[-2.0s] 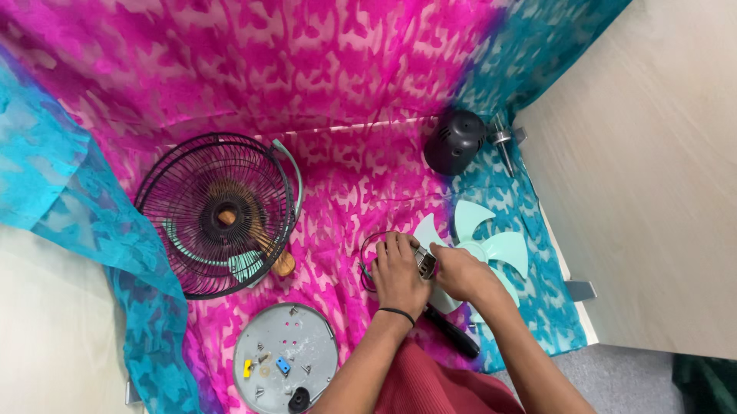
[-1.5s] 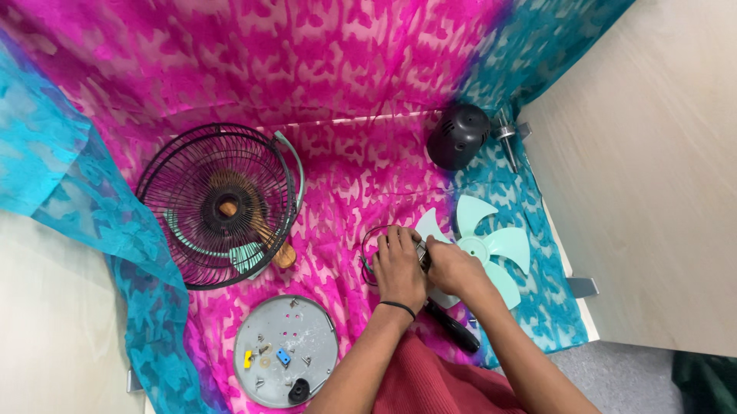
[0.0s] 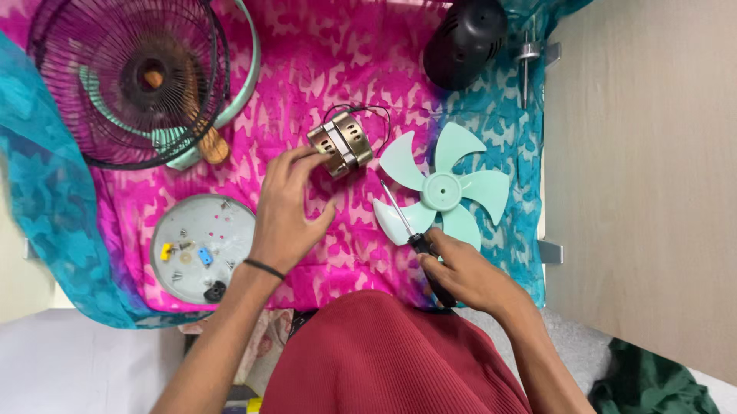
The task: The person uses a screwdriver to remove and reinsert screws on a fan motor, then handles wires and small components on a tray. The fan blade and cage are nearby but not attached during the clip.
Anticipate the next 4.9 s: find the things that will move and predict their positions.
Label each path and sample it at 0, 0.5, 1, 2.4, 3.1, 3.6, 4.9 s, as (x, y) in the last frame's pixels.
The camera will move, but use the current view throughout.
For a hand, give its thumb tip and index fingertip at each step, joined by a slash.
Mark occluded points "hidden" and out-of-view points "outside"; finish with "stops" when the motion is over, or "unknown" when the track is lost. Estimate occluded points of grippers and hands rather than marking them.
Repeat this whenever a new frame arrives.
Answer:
black-handled screwdriver: (420, 244) (435, 178) (425, 186) (406, 191) (415, 146) (424, 148) (432, 157)
left hand: (332, 204)/(323, 156) (336, 175)/(309, 175) (335, 168)/(303, 164) (333, 167)/(318, 154) (331, 164)/(315, 153) (335, 164)/(319, 152) (345, 167)/(327, 153)
right hand: (416, 251)/(423, 241) (441, 196)/(436, 171) (433, 202)/(428, 184) (413, 210)/(409, 185) (452, 150)/(456, 131) (475, 144)/(466, 120) (469, 152)/(471, 148)

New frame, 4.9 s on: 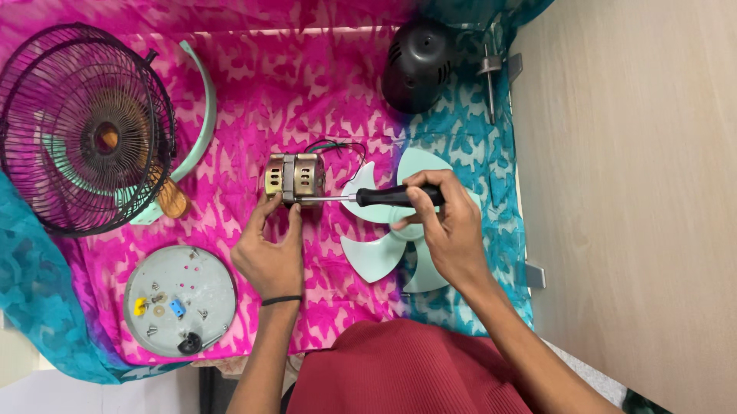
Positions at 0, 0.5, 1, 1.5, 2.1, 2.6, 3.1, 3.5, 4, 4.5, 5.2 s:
brass-colored fan motor with wires: (295, 178) (292, 176) (286, 174) (296, 168) (306, 170) (310, 166) (314, 166) (318, 163) (315, 162) (315, 160) (316, 167)
black-handled screwdriver: (367, 197) (368, 201) (361, 194) (371, 201) (375, 207) (377, 202) (377, 205) (376, 203) (375, 201) (376, 197) (380, 204)
left hand: (293, 207)/(274, 195) (293, 205)/(276, 202) (292, 207)/(269, 201) (294, 190)/(273, 183) (311, 209)/(283, 148) (309, 201)/(303, 132) (314, 202)/(305, 144) (315, 194)/(313, 139) (314, 196)/(309, 137) (315, 200)/(316, 133) (319, 204)/(316, 140)
right hand: (409, 185)/(415, 178) (423, 197)/(426, 179) (420, 199)/(411, 173) (422, 210)/(422, 189) (423, 220)/(427, 197) (423, 215)/(433, 201) (422, 213)/(432, 201) (427, 208)/(433, 209) (443, 195)/(430, 184) (438, 192)/(439, 160) (436, 214)/(442, 183)

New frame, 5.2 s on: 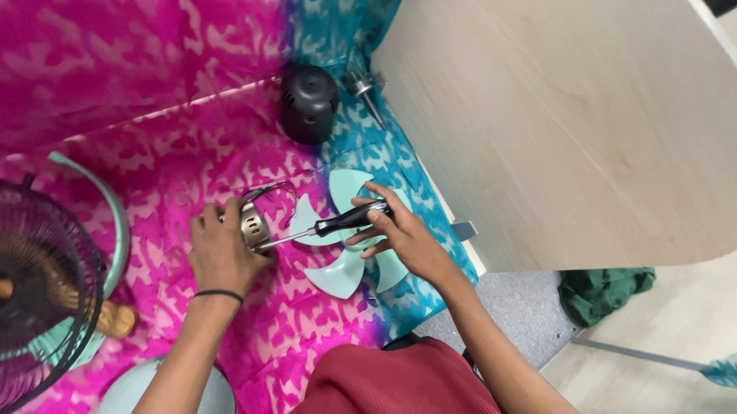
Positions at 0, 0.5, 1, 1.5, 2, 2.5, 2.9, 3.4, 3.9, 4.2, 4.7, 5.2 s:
brass-colored fan motor with wires: (251, 228) (245, 234) (243, 236) (245, 241) (247, 242) (247, 246) (252, 246) (250, 235) (258, 233) (262, 231) (233, 233) (233, 233)
black-handled screwdriver: (326, 227) (309, 226) (305, 215) (311, 230) (298, 214) (301, 234) (297, 235) (301, 235) (308, 231) (307, 217) (329, 250) (235, 312)
left hand: (269, 260)/(239, 203) (260, 263)/(233, 208) (266, 263)/(231, 214) (265, 264)/(225, 217) (265, 266)/(228, 217) (264, 265)/(235, 223) (261, 263)/(239, 221) (261, 265)/(234, 208) unknown
right hand: (375, 210)/(367, 187) (346, 177)/(349, 200) (334, 200)/(334, 178) (359, 206)/(341, 207) (331, 169)/(348, 185) (347, 236)/(329, 219) (333, 225)/(324, 224) (335, 236)/(319, 223) (334, 230)/(324, 226) (329, 213)/(321, 211) (355, 256)/(347, 233) (281, 299)/(261, 277)

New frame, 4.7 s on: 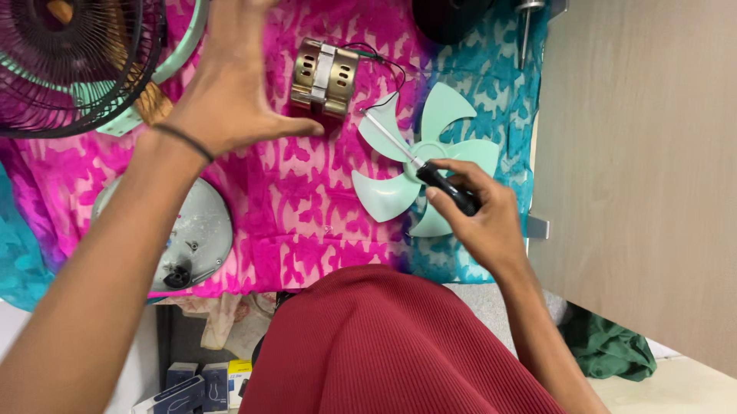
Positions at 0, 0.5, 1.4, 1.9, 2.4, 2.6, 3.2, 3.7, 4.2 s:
brass-colored fan motor with wires: (324, 78) (324, 78) (324, 78) (324, 78) (324, 78) (324, 78) (325, 71) (318, 52) (342, 67)
black-handled screwdriver: (427, 174) (282, 172) (238, 182) stops
left hand: (305, 121)/(280, 7) (166, 248)/(144, 230) (232, 275)/(230, 265) (228, 265)/(235, 258) (192, 249)/(191, 237) (196, 241)/(192, 230) (175, 228)/(174, 220) (186, 242)/(187, 234) (193, 247)/(193, 240)
right hand: (428, 193)/(434, 163) (324, 184)/(318, 149) (240, 235)/(249, 222) (246, 226)/(243, 213) (236, 223)/(226, 198) (234, 221)/(224, 199) (321, 120)/(311, 22) (304, 64)/(340, 2) (326, 17)/(342, 82)

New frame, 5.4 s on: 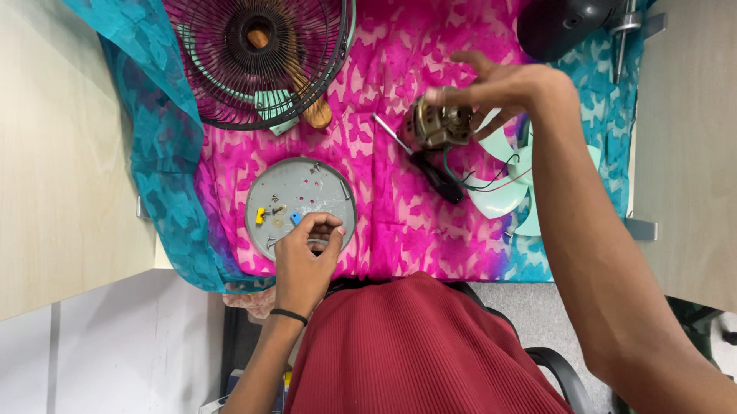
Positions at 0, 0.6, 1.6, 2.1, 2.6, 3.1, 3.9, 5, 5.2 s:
brass-colored fan motor with wires: (440, 122) (433, 113) (427, 106) (463, 115) stops
long thin metal screw: (344, 191) (344, 191) (344, 191) hidden hidden hidden (499, 163) (491, 103) (468, 89)
left hand: (340, 228)/(337, 222) (337, 230)/(334, 224) (308, 225)/(305, 219) (314, 211)/(311, 204) (324, 188)/(320, 181) (327, 189)/(326, 182) (404, 138)/(401, 135) (394, 98)/(388, 98) (403, 101)/(400, 96)
right hand: (441, 96)/(466, 65) (425, 143)/(423, 83) (453, 69)/(457, 67) (353, 205)/(350, 203) (366, 206)/(359, 195) (357, 207)/(353, 191) (506, 165)/(505, 155) (494, 103)/(494, 94) (465, 96)/(464, 84)

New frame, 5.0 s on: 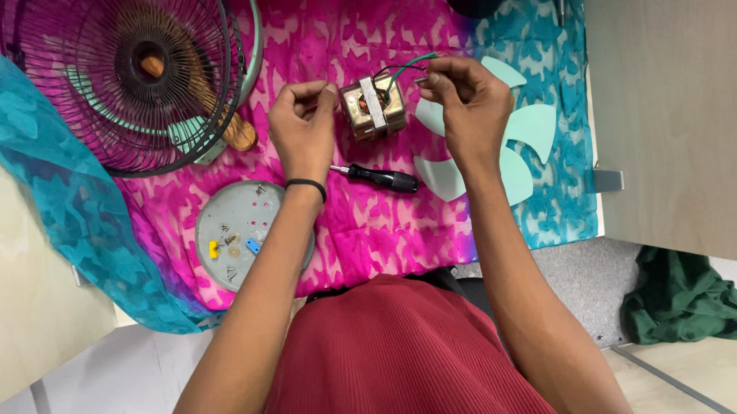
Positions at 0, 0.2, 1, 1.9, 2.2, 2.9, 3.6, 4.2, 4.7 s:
brass-colored fan motor with wires: (373, 107) (382, 106) (375, 91) (375, 92) (376, 93) (397, 106) (416, 96) (419, 105) (408, 111)
long thin metal screw: (420, 80) (393, 68) hidden hidden hidden hidden hidden hidden hidden
left hand: (330, 87)/(324, 88) (341, 88)/(336, 83) (338, 95)/(335, 95) (341, 96)/(338, 98) (338, 96)/(336, 96) (379, 73)/(375, 74) (406, 54)/(401, 54) (421, 61)/(418, 58) (418, 80)/(416, 70)
right hand: (435, 72)/(432, 61) (405, 68)/(401, 55) (370, 61)/(372, 56) (390, 82)/(382, 65) (392, 78)/(382, 68) (409, 97)/(407, 76) (465, 140)/(446, 125) (438, 65)/(436, 50) (441, 80)/(435, 72)

